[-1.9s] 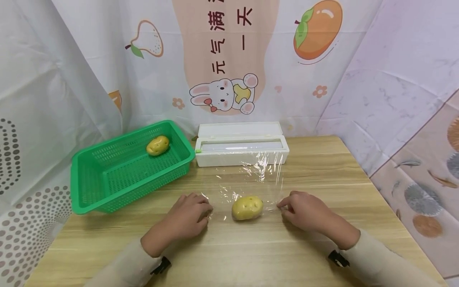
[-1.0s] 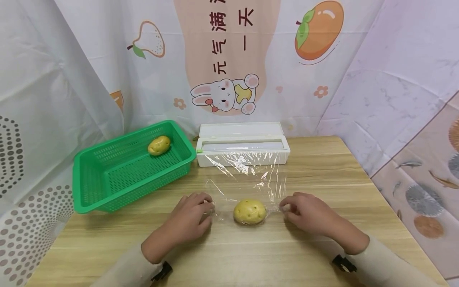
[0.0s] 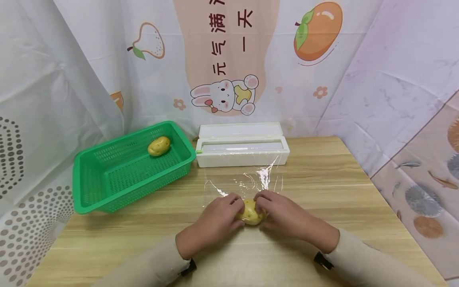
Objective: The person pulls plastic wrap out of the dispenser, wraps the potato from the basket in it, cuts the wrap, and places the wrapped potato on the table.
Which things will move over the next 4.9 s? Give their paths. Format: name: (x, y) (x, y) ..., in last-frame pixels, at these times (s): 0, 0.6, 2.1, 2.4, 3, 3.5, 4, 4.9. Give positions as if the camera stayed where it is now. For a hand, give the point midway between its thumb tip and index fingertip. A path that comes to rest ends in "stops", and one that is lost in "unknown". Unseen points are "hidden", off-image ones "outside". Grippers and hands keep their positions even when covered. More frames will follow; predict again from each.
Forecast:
yellow potato: (250, 212) (248, 210) (247, 199) (248, 194) (246, 189) (246, 186) (246, 186) (241, 186)
clear plastic wrap sheet: (244, 183) (241, 181) (240, 175) (239, 173) (242, 172) (242, 170) (240, 170) (214, 182)
left hand: (242, 221) (239, 214) (238, 196) (240, 195) (236, 187) (237, 182) (236, 183) (200, 152)
right hand: (259, 222) (256, 214) (255, 194) (254, 195) (253, 189) (253, 185) (252, 185) (226, 166)

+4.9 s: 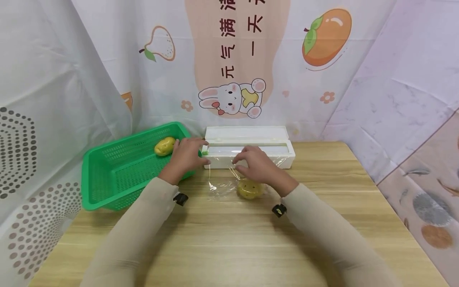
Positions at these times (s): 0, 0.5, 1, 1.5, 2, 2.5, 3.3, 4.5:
green slide cutter tab: (204, 153) (204, 153) (204, 154) (203, 153) (204, 154) (205, 154) (207, 154) (223, 153)
right hand: (232, 167) (209, 155) (202, 153) (202, 152) (205, 153) (206, 154) (209, 154) (222, 154)

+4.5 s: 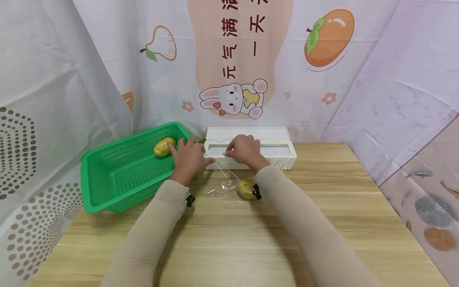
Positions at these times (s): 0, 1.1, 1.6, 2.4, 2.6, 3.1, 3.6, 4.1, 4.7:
green slide cutter tab: (224, 154) (247, 153) (251, 154) (273, 153) (274, 153) (282, 153) (288, 154) (290, 154) (292, 153)
right hand: (224, 154) (247, 154) (252, 154) (273, 155) (274, 154) (282, 154) (288, 154) (290, 154) (294, 155)

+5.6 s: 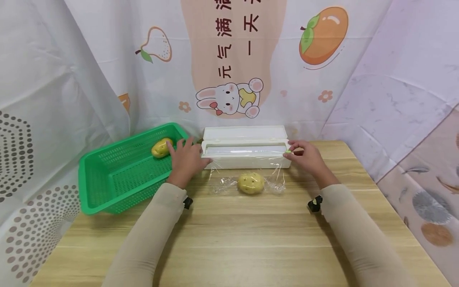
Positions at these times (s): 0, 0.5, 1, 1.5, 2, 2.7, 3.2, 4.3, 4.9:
left hand: (204, 157) (206, 152) (208, 160) (208, 167) (209, 167) (203, 166) (202, 170) (206, 192) (211, 185)
right hand: (287, 153) (285, 161) (285, 160) (289, 167) (288, 171) (284, 160) (284, 162) (285, 185) (284, 181)

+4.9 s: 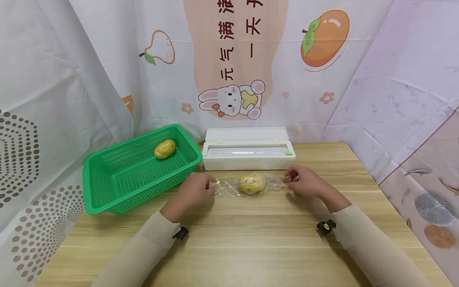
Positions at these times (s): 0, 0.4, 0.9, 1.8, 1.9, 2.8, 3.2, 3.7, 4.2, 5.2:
yellow potato: (252, 183) (252, 183) (252, 184) (252, 200) (252, 201) (254, 202) (251, 204) stops
clear plastic wrap sheet: (250, 184) (252, 183) (252, 184) (253, 201) (253, 201) (254, 202) (252, 206) (250, 205) (248, 206) (249, 200)
left hand: (213, 186) (236, 185) (237, 191) (237, 205) (237, 205) (245, 210) (243, 207) (241, 204) (246, 214) (247, 220)
right hand: (286, 182) (266, 181) (264, 188) (266, 206) (267, 207) (264, 206) (263, 213) (263, 214) (251, 223) (252, 213)

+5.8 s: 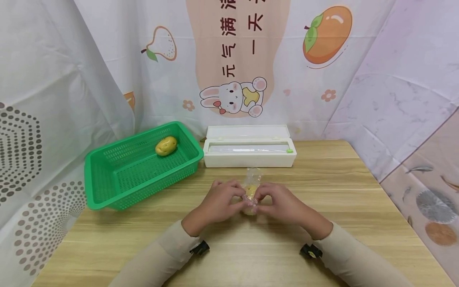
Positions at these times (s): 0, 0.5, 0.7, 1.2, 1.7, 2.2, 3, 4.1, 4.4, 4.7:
clear plastic wrap sheet: (251, 195) (250, 195) (250, 195) (249, 195) (250, 195) (251, 195) (250, 195) (260, 198) (262, 201) (261, 207)
left hand: (248, 207) (249, 202) (246, 197) (248, 200) (249, 201) (249, 205) (249, 204) (236, 199) (234, 193) (237, 189)
right hand: (252, 211) (255, 202) (258, 197) (250, 200) (254, 203) (254, 203) (246, 183) (257, 193) (261, 195) (263, 198)

